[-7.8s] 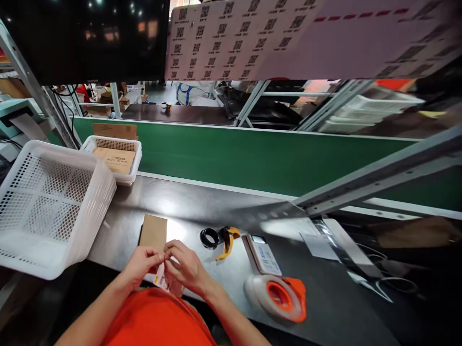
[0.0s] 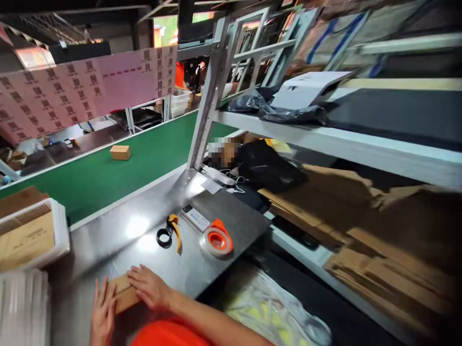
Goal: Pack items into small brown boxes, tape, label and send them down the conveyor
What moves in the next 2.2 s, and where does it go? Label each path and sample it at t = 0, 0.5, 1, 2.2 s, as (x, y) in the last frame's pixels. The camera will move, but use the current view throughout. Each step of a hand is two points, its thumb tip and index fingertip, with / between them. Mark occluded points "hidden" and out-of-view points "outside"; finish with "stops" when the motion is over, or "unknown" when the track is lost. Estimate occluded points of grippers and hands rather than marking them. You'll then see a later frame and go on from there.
orange tape dispenser: (217, 240) (213, 247) hidden (113, 317)
small brown cardboard box: (123, 293) (131, 294) (133, 305) (117, 321)
left hand: (113, 300)/(117, 286) (117, 301)/(121, 289) (121, 305)/(126, 296) (109, 300)/(115, 309)
right hand: (141, 294)/(131, 282) (214, 231)/(222, 234) unknown

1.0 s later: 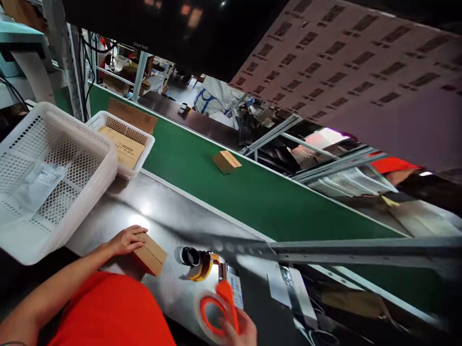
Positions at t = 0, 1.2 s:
small brown cardboard box: (149, 254) (140, 250)
left hand: (142, 244)/(148, 243) (145, 235)/(141, 241)

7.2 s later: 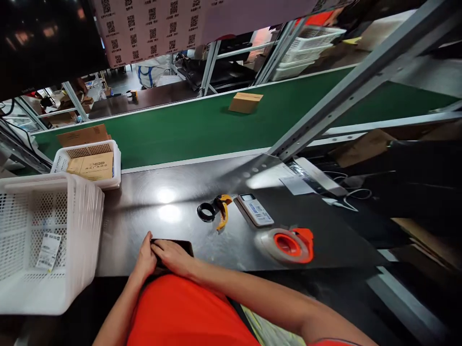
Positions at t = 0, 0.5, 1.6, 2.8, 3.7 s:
orange tape dispenser: (287, 245) (287, 245) (287, 245) (208, 246) (175, 257)
small brown cardboard box: (172, 257) (173, 253) (174, 250) (170, 257) (158, 250)
left hand: (154, 249)/(151, 234) (155, 250)/(155, 231) (176, 248)/(176, 237) (160, 255)/(164, 247) (146, 242)/(150, 250)

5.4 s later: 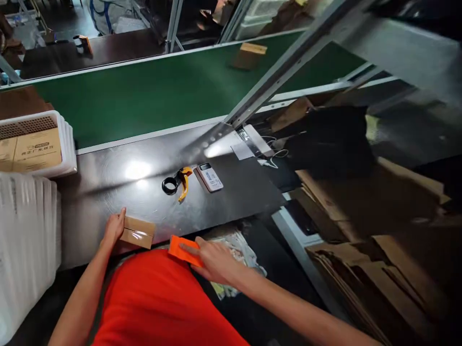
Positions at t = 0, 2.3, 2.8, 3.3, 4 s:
orange tape dispenser: (186, 252) (248, 196) stops
white printed shipping label: hidden hidden (119, 234) (136, 218) (135, 242)
right hand: (194, 262)/(180, 244) (147, 185)/(146, 184) (105, 226)/(107, 223) (123, 216)/(119, 205) (110, 231)/(115, 230)

